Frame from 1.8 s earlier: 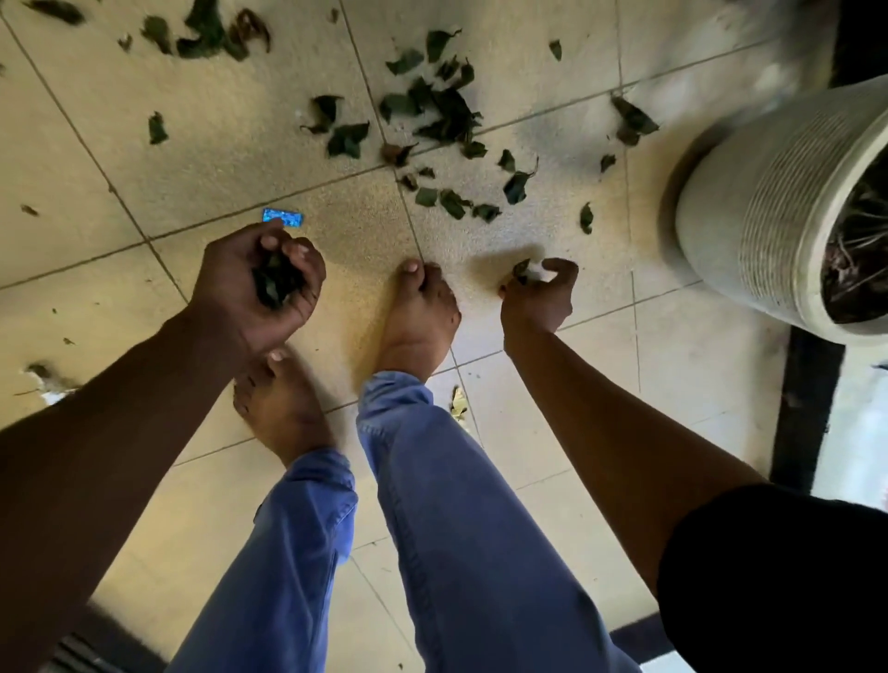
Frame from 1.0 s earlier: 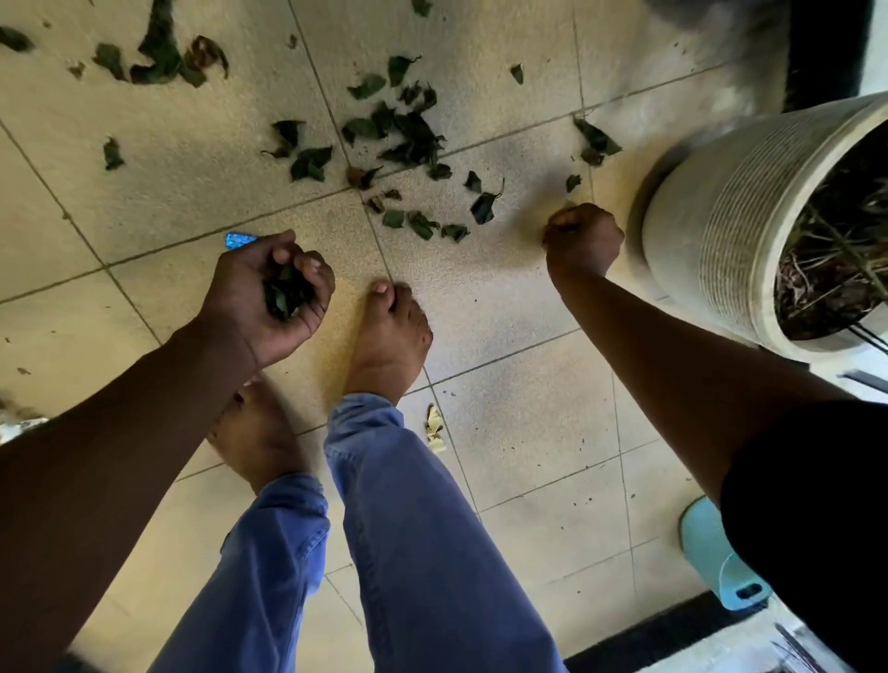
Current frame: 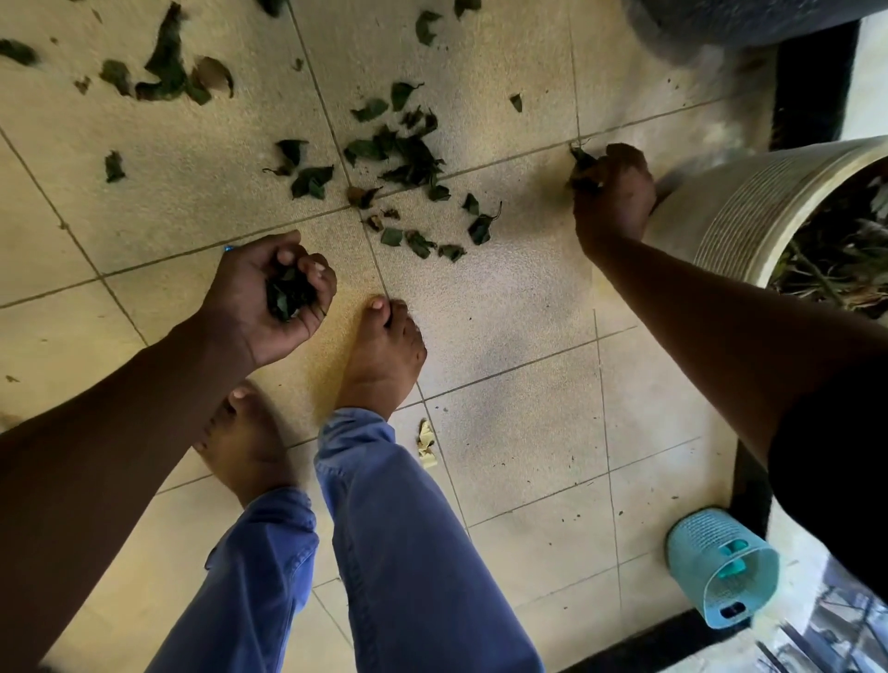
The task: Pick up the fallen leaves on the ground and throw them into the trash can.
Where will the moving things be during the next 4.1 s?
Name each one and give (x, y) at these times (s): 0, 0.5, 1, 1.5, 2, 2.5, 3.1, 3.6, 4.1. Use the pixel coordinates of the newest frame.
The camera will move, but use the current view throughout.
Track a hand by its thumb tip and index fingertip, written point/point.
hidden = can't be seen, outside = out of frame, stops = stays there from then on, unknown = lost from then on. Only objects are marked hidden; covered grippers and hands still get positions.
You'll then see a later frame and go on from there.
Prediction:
bunch of dark green leaves: (289, 291) (289, 297) (240, 311) (206, 325) (202, 291) (233, 318) (228, 309) (244, 313) (232, 321)
long dark leaf: (584, 167) (431, 219) (214, 270) hidden hidden hidden hidden hidden hidden
dark leaf with stem: (480, 228) (480, 228) (480, 228) (480, 228) (480, 228) (451, 233) hidden hidden hidden
left hand: (304, 236)/(283, 260) (298, 244)/(283, 270) (238, 258)/(244, 263) (219, 265)/(228, 276) (215, 238)/(183, 264) (249, 273)/(217, 298) (245, 260)/(213, 286) (261, 264)/(231, 290) (249, 269)/(219, 298)
right hand: (590, 187)/(583, 175) (431, 226)/(431, 213) (244, 296)/(236, 280) (220, 345)/(192, 297) (439, 257)/(480, 213) (459, 250)/(461, 236) (473, 268)/(469, 264) (432, 243)/(438, 247) (424, 268)/(413, 261)

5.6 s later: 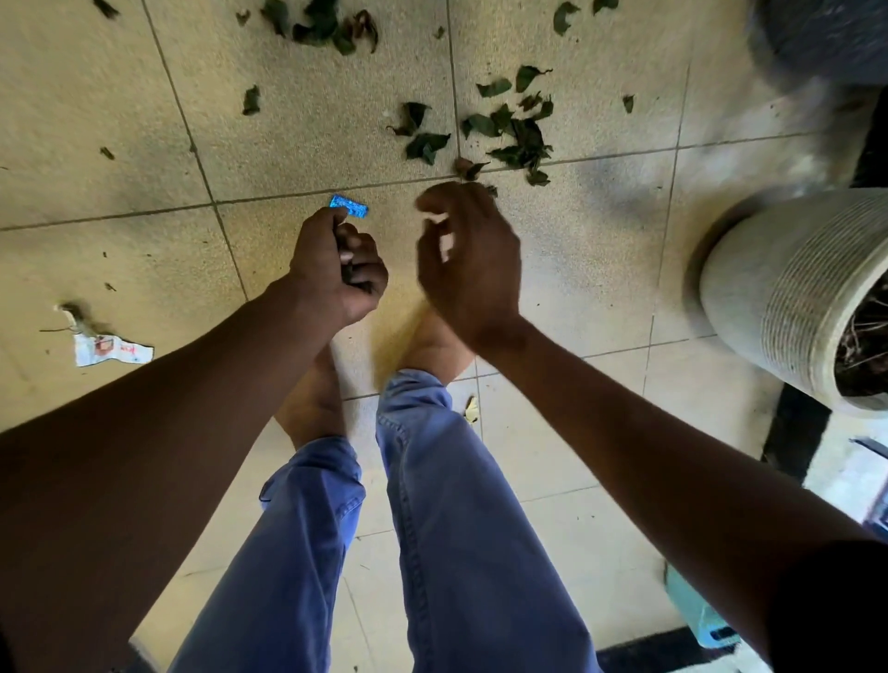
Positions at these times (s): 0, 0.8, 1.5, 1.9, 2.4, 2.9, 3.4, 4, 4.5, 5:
bunch of dark green leaves: (344, 257) (325, 258) (281, 265) (264, 278) (280, 289) (299, 264) (305, 260) (312, 254) (334, 251) (351, 248)
broad dark green leaf: (426, 146) (426, 146) (414, 166) hidden hidden hidden hidden hidden hidden hidden
folded dark green leaf: (412, 118) (412, 118) (412, 118) (411, 132) (276, 241) hidden hidden hidden hidden hidden
left hand: (353, 214)/(348, 236) (352, 213)/(324, 235) (305, 217)/(274, 245) (289, 227)/(259, 256) (303, 244)/(269, 262) (308, 194)/(329, 209) (319, 221)/(314, 245) (316, 186)/(313, 224) (348, 195)/(339, 228) (371, 199)/(358, 226)
right hand: (437, 227)/(426, 202) (480, 187)/(471, 141) (428, 177)/(414, 173) (418, 146)/(407, 127) (261, 278)/(263, 263) (312, 256)/(312, 265) (316, 281)/(292, 242) (437, 203)/(421, 173) (522, 161)/(525, 124) (482, 146)/(556, 82)

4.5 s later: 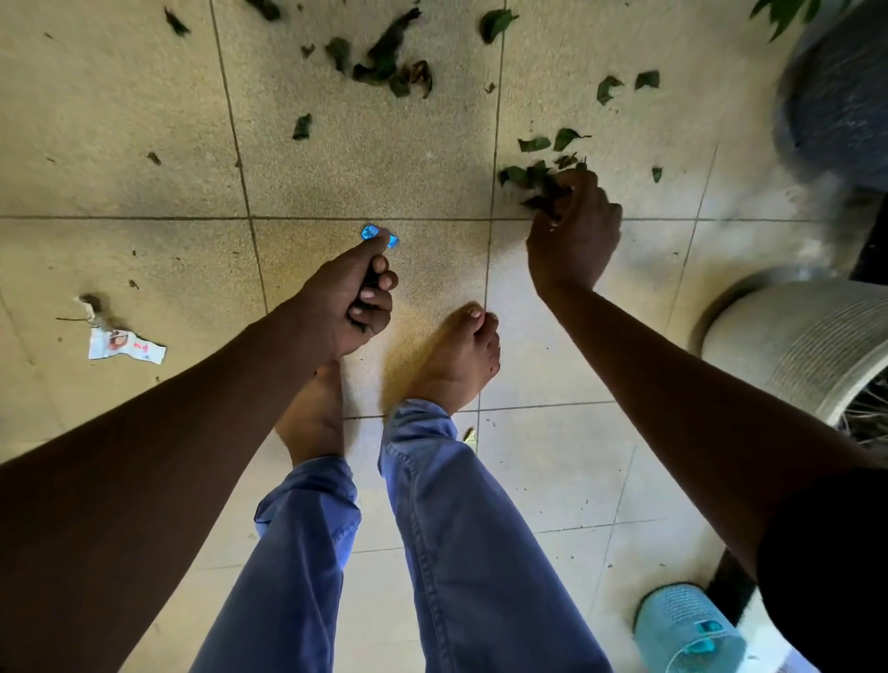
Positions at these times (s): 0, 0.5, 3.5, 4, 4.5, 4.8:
bunch of dark green leaves: (368, 284) (384, 284) hidden hidden outside outside
left hand: (388, 232)/(376, 264) (409, 238)/(394, 265) unknown
right hand: (555, 218)/(562, 184) (517, 197)/(595, 148) unknown

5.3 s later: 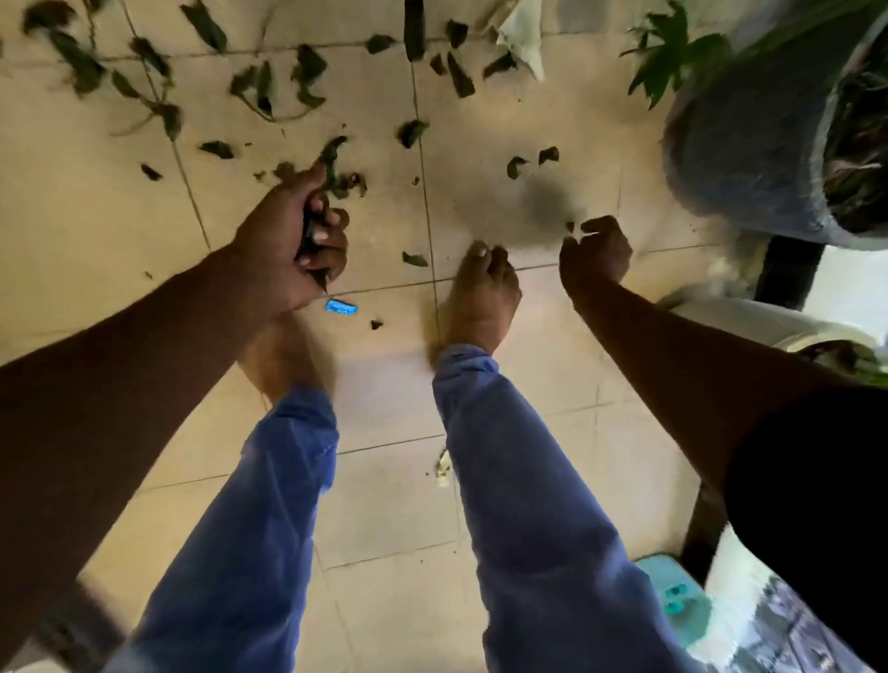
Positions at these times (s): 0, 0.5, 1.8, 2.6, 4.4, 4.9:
bunch of dark green leaves: (311, 239) (369, 261) (286, 295) (220, 279) hidden hidden
green and brown leaf cluster: (337, 172) (337, 172) (337, 172) (324, 186) hidden hidden
left hand: (328, 174)/(317, 204) (377, 209)/(373, 230) (290, 238)/(282, 264) (223, 224)/(211, 250) unknown
right hand: (571, 232)/(585, 224) (575, 180)/(578, 175) (427, 279)/(411, 277) (342, 195)/(323, 168) unknown

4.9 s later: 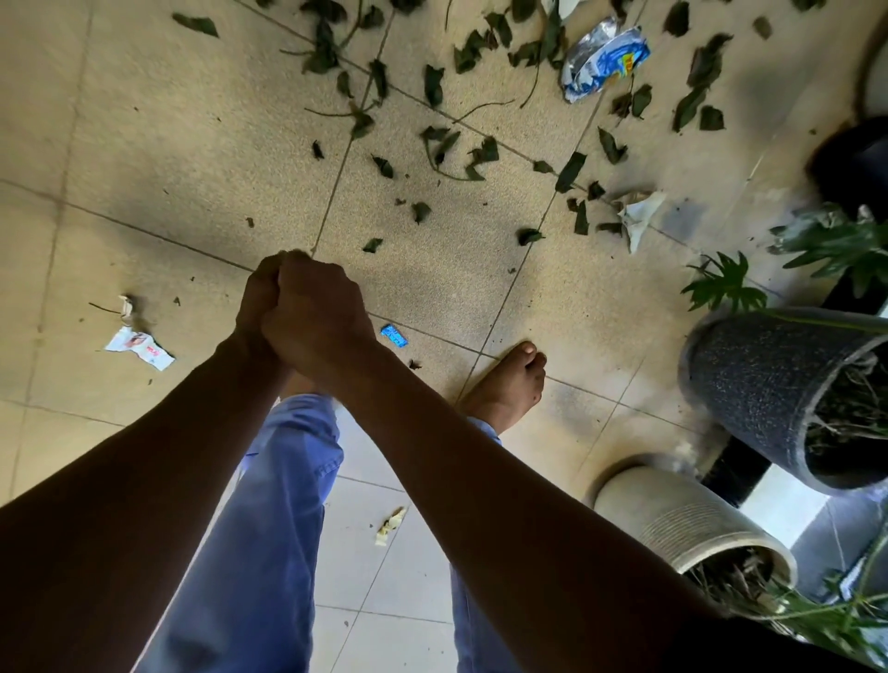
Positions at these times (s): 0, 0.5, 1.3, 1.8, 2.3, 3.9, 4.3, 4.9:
bunch of dark green leaves: hidden (374, 270) (434, 276) (424, 289) (407, 307) (431, 294) hidden hidden
long narrow dark leaf: (570, 171) (570, 171) (570, 171) (547, 188) (535, 227) hidden hidden hidden
right hand: (277, 286)/(285, 285) (495, 274)/(491, 248) (512, 223)/(578, 168) (514, 243)/(549, 189) (518, 261)/(555, 203) (450, 282)/(449, 284) (396, 304)/(388, 292) (433, 252)/(422, 236)

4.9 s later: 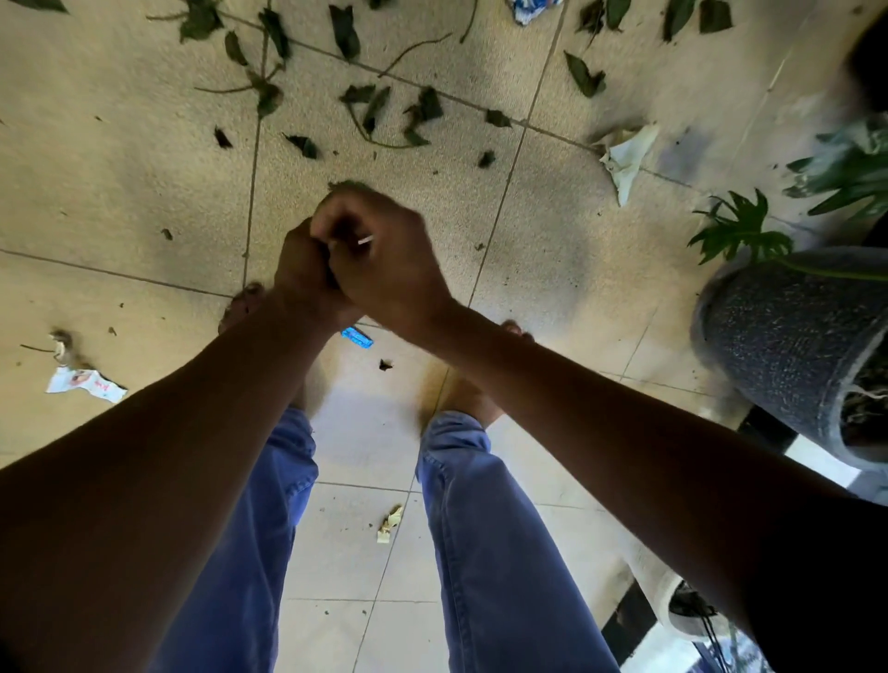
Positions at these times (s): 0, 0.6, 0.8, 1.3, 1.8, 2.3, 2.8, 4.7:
bunch of dark green leaves: hidden (305, 266) (304, 262) (279, 262) (270, 264) (258, 274) (270, 275) (245, 335)
leafy sprig with curved stem: (391, 114) (391, 114) (391, 114) (363, 107) (356, 113) (348, 138) (282, 160) hidden
left hand: (342, 237)/(342, 228) (315, 221)/(303, 238) (314, 216)/(301, 232) (284, 214)/(274, 228) (274, 215)/(261, 228) (265, 221)/(251, 240) (274, 229)/(263, 246) (213, 297)/(241, 309)
right hand: (349, 256)/(330, 239) (502, 154)/(492, 138) (483, 146)/(478, 142) (374, 131)/(377, 82) (371, 149)/(341, 91) (360, 144)/(351, 130) (274, 188)/(295, 191) (235, 391)/(224, 364)

